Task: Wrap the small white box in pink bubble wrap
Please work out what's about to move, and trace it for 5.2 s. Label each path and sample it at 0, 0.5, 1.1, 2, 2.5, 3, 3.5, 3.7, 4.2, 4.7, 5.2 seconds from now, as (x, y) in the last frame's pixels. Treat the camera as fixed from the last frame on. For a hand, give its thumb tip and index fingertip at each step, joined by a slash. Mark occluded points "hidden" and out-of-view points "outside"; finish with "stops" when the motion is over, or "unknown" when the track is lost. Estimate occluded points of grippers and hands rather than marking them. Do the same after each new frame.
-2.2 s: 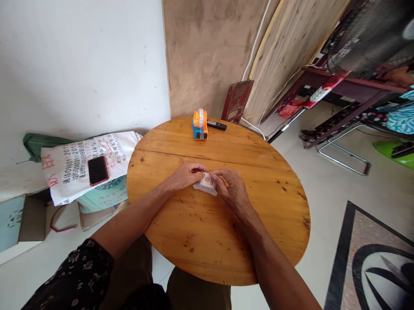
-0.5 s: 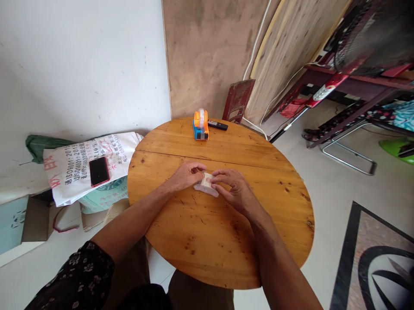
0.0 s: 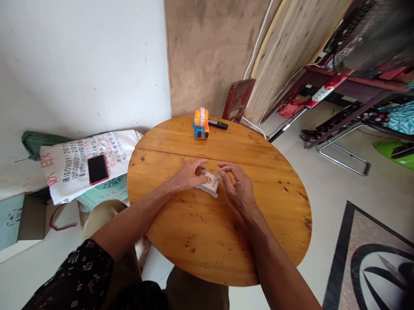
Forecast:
small white box with red logo: (210, 182) (212, 188) (198, 203) (201, 193) (203, 186) (213, 183) stops
pink bubble wrap sheet: (209, 184) (216, 187) (212, 192) (212, 181) (216, 177) (216, 169) (216, 173) (215, 173) (210, 187) stops
left hand: (208, 179)/(209, 163) (215, 197)/(220, 170) (214, 180)/(213, 181) (204, 170)/(208, 164) (208, 177)/(202, 174) (189, 162)/(188, 166) (200, 164)/(198, 163) (202, 170)/(200, 166) (200, 184)/(204, 187) (208, 177)/(213, 164) (211, 170)/(212, 162)
right hand: (221, 172)/(219, 174) (240, 162)/(235, 165) (243, 160)/(242, 165) (228, 169)/(229, 177) (229, 163)/(224, 165) (237, 166)/(239, 168) (237, 172)/(242, 165) (236, 173)/(239, 165) (235, 174)/(239, 167) (239, 171)/(240, 171) (239, 172)/(234, 170)

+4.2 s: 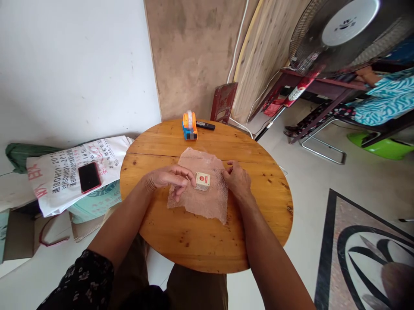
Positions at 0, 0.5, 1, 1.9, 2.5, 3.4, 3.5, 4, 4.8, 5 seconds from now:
small white box with red logo: (202, 181) (202, 181) (202, 181) (246, 176) (251, 181) stops
left hand: (188, 181)/(193, 184) (197, 174)/(202, 162) (199, 168)/(201, 160) (198, 166)/(202, 171) (198, 179)/(203, 164) (195, 180)/(194, 169) stops
right hand: (224, 170)/(227, 163) (227, 168)/(228, 167) (226, 169)/(222, 167) (247, 182)/(248, 170) (211, 170)/(210, 163) (214, 169)/(213, 161) (209, 174)/(208, 164) (206, 184)/(205, 168) (211, 178)/(206, 168) (211, 178)/(206, 167)

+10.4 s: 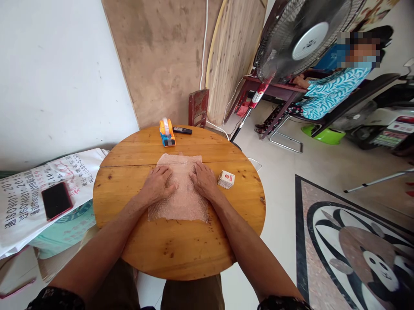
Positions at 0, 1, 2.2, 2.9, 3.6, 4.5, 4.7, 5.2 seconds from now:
small white box with red logo: (226, 179) (226, 179) (178, 185) (185, 184) (182, 184) stops
left hand: (174, 185)/(173, 173) (179, 195)/(180, 178) (178, 196)/(179, 177) (177, 195)/(178, 175) (176, 195)/(176, 169) (175, 195)/(177, 169) (176, 195)/(177, 171) (177, 195)/(178, 174)
right hand: (191, 173)/(193, 166) (195, 171)/(194, 162) (184, 194)/(178, 183) (189, 192)/(184, 178) (186, 193)/(183, 177) (181, 194)/(182, 176) (181, 193)/(185, 183) (180, 193)/(187, 187)

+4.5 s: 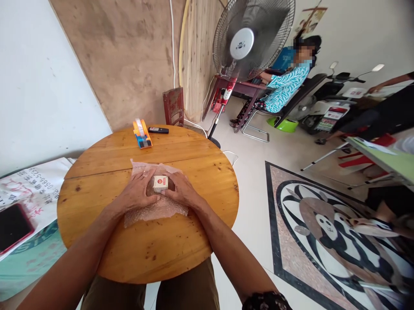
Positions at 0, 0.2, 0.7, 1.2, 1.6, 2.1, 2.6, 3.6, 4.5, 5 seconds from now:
right hand: (162, 194)/(161, 176) (161, 193)/(165, 182) (161, 192)/(168, 185) (162, 193)/(160, 175) (162, 193)/(160, 175) (162, 193)/(162, 174) (164, 192)/(162, 177) (163, 192)/(160, 177) (164, 190)/(159, 173) (164, 189)/(161, 173)

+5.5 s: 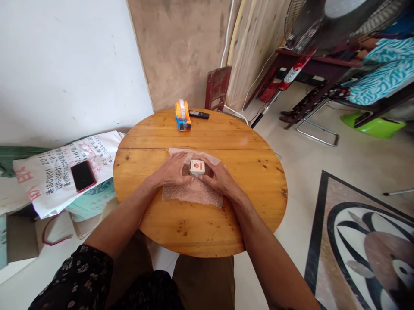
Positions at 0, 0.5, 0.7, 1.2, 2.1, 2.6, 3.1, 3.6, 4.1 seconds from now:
right hand: (201, 176)/(196, 157) (202, 169)/(201, 153) (209, 161)/(209, 146) (208, 162)/(210, 147) (209, 164)/(210, 148) (208, 160)/(201, 158) (208, 157)/(203, 154) (208, 156)/(203, 154) (205, 171)/(199, 162)

